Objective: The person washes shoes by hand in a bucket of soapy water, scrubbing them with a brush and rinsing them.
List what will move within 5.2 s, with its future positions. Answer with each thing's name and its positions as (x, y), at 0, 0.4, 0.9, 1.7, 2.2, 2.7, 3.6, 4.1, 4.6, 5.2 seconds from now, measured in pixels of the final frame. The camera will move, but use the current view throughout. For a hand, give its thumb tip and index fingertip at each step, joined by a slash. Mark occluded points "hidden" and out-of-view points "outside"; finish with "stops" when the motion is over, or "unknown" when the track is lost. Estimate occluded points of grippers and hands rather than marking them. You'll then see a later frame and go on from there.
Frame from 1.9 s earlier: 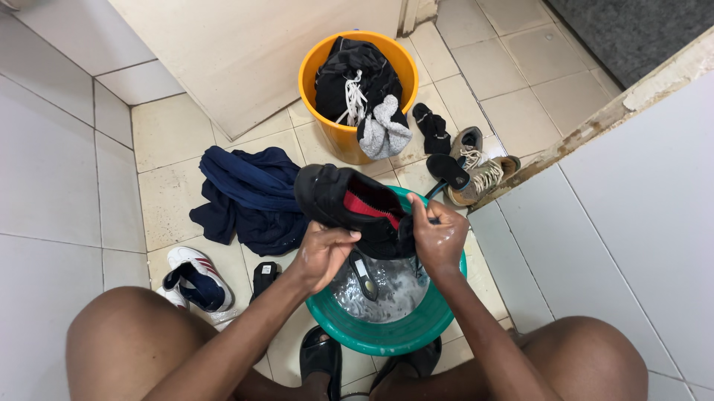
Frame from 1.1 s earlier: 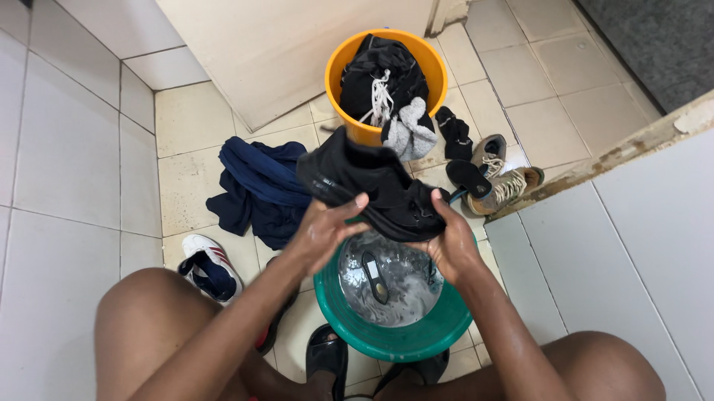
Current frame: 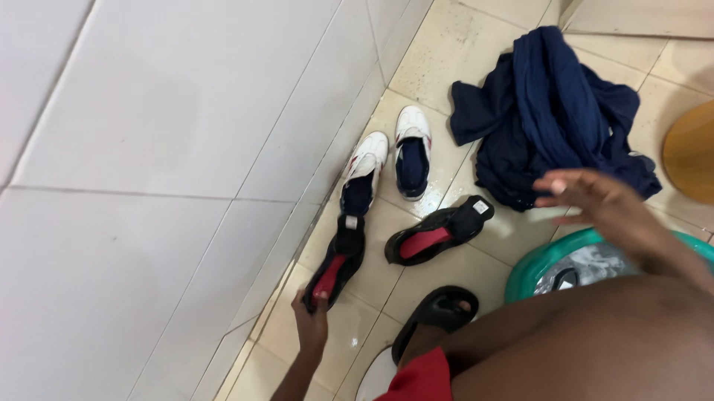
black sneaker with red insole: (336, 265) (319, 285) (319, 285) hidden hidden hidden hidden hidden hidden hidden
black sneaker with red insole: (437, 232) (441, 237) outside (599, 366) (605, 322) (537, 330) (614, 376) (579, 328) (575, 337) (602, 341)
small light blue cloth: hidden hidden hidden hidden hidden hidden hidden (525, 300) (542, 298) (568, 329)
black scrub brush with green bristles: (564, 282) (564, 282) (564, 282) (564, 282) (544, 288) (526, 293) (575, 298) stops
left hand: (319, 292)/(305, 284) (417, 273)/(414, 249) outside (554, 359)/(570, 359) (509, 301)/(520, 298) (533, 318)/(516, 287) (551, 334)/(564, 332) (587, 332)/(586, 317) (558, 311)/(549, 300) (555, 318)/(548, 311)
right hand: (558, 179)/(552, 178) (576, 262)/(565, 251) outside (563, 361)/(564, 356) (575, 332)/(586, 341) (537, 327)/(527, 320) (637, 389)/(606, 367) (601, 334)/(565, 318) (590, 326)/(559, 325) (664, 392)/(637, 374)

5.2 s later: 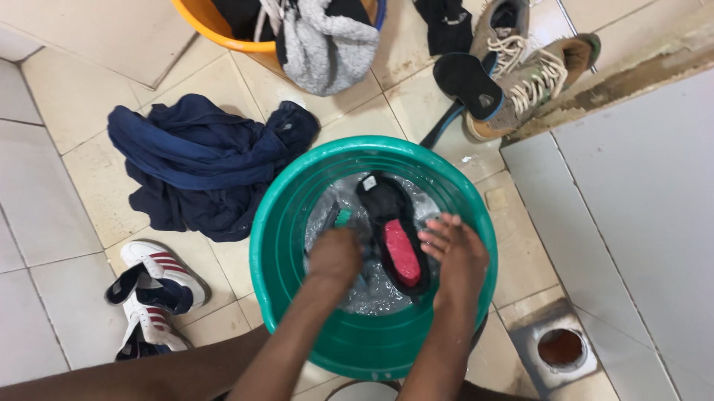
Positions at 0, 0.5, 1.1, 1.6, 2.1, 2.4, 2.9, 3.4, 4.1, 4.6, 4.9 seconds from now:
small light blue cloth: (376, 242) (402, 251) (357, 263) (295, 211) (282, 220) (299, 217) (323, 225) (368, 234) (357, 310) (328, 284) (377, 269)
left hand: (359, 248)/(354, 245) (376, 231)/(367, 216) (485, 217)/(480, 198) (288, 216)/(329, 192) (284, 219)/(287, 198) (319, 224)/(330, 204) (480, 210)/(461, 197) (560, 207)/(556, 214) (317, 274)/(338, 306) (339, 299)/(339, 259) (309, 266)/(315, 269)
right hand: (456, 218)/(444, 218) (421, 218)/(404, 228) (409, 198)/(397, 196) (396, 193)/(381, 191) (338, 202)/(325, 197) (335, 209)/(320, 202) (368, 215)/(348, 207) (399, 233)/(375, 227) (416, 250)/(371, 258) (365, 202)/(332, 237) (422, 208)/(403, 230)

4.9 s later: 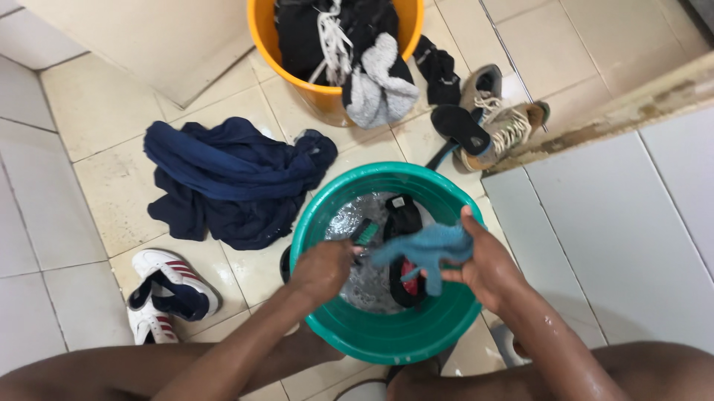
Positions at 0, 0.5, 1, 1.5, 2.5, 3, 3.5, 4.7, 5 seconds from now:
small light blue cloth: (426, 250) (422, 240) (406, 273) (402, 255) (439, 268) (405, 246) hidden hidden hidden
small beige piece of soap: hidden (344, 243) (356, 240) (367, 237) hidden hidden (412, 245) hidden hidden
left hand: (352, 253)/(351, 258) (353, 254)/(347, 243) (392, 253)/(392, 236) (377, 231)/(388, 224) (415, 249)/(421, 238) (389, 244)/(399, 237) (423, 252)/(404, 222) (410, 264)/(400, 236) (405, 228)/(419, 209)
right hand: (463, 205)/(436, 225) (440, 235)/(431, 240) (416, 265)/(388, 269) (415, 247)/(382, 245) (418, 244)/(404, 221) (410, 255)/(385, 260) (424, 249)/(399, 244) (414, 258)/(388, 237) (413, 253)/(383, 231)

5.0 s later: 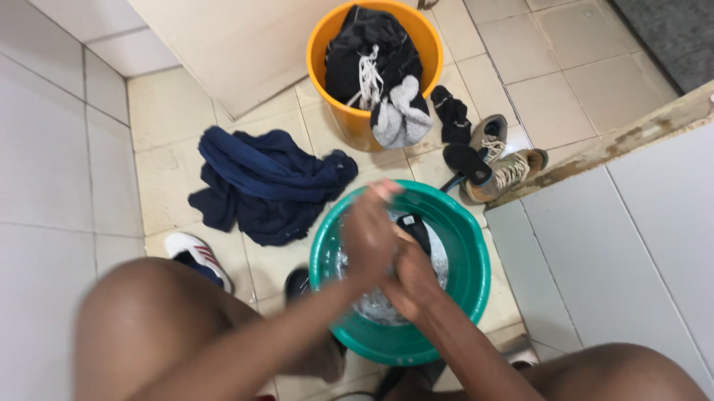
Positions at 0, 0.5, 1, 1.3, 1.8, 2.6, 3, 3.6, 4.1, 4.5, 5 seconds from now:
black sneaker with red insole: (414, 236) (414, 236) (414, 236) (414, 236) (400, 251) (390, 232) (377, 259) (376, 268) (442, 249) (392, 276) (447, 211)
small light blue cloth: hidden (387, 231) (383, 251) (358, 201) (352, 252) (385, 229) (375, 227) (329, 184) (400, 234) (387, 185) (377, 146)
left hand: (390, 203)/(402, 193) (404, 228)/(409, 218) (378, 246)/(374, 228) (369, 199)/(371, 208) (365, 240)/(359, 251) (394, 228)/(391, 195) (380, 213)/(373, 180) (348, 170)/(342, 183) (414, 231)/(407, 209) (400, 181)/(388, 169) (406, 140)/(391, 137)
right hand: (395, 234)/(373, 218) (394, 239)/(373, 240) (400, 230)/(353, 233) (396, 227)/(342, 234) (402, 251)/(401, 257) (415, 226)/(388, 221) (389, 249)/(360, 234) (355, 263)/(346, 270) (391, 263)/(383, 260) (385, 231)/(366, 227) (365, 232)/(364, 220)

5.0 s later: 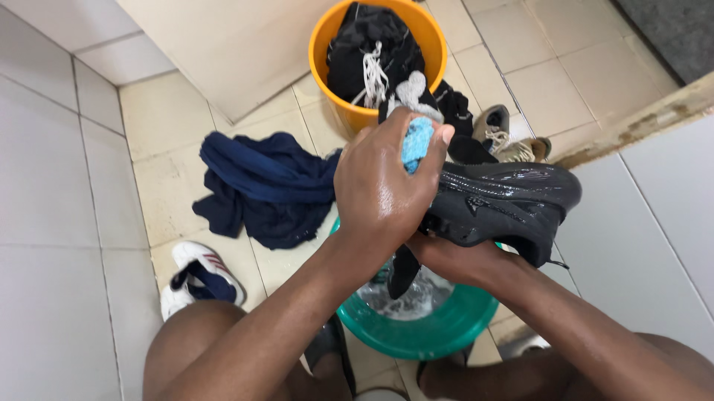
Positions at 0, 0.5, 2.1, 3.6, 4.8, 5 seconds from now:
black sneaker with red insole: (485, 206) (476, 205) (473, 196) (445, 206) (421, 193) (482, 216)
small light blue cloth: (417, 144) (463, 142) (413, 119) (458, 185) (393, 102) (424, 156)
left hand: (450, 136)/(431, 133) (498, 135)/(468, 113) (437, 128)/(430, 107) (458, 182)/(462, 173) (418, 91)/(405, 94) (441, 136)/(410, 131)
right hand: (400, 231)/(397, 219) (389, 241)/(388, 209) (418, 217)/(421, 190) (491, 173)/(432, 181) (436, 179)/(405, 178) (463, 168)/(444, 181)

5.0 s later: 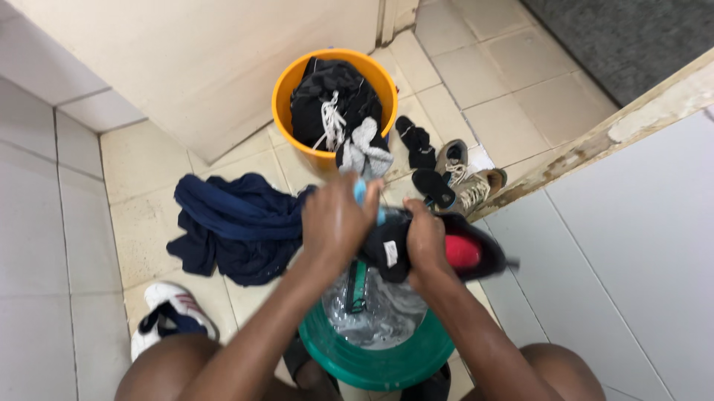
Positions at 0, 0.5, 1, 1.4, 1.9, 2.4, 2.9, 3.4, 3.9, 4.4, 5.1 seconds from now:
black sneaker with red insole: (430, 243) (373, 246) (373, 228) (382, 224) (396, 263) (388, 266) (389, 285) (386, 262) (418, 266) (409, 274) (391, 317)
small light blue cloth: (366, 196) (347, 180) (379, 210) (384, 228) (361, 230) (342, 188) (362, 214) (368, 219) (403, 239) (406, 259) (341, 194)
left hand: (377, 179)/(353, 175) (372, 186)/(364, 172) (387, 216)/(381, 189) (391, 240)/(387, 202) (373, 224)/(367, 222) (358, 172)/(344, 181) (362, 205)/(356, 198) (379, 192)/(381, 216) (408, 237)/(400, 230) (417, 233)/(420, 221) (366, 170)/(370, 201)
right hand: (409, 201)/(395, 213) (391, 199)/(369, 201) (415, 198)/(387, 190) (432, 193)/(391, 208) (400, 229)/(387, 233) (397, 252)/(381, 242) (363, 258)/(357, 242) (369, 267)/(367, 253) (451, 242)/(424, 247) (445, 255)/(433, 262) (419, 295)/(415, 292)

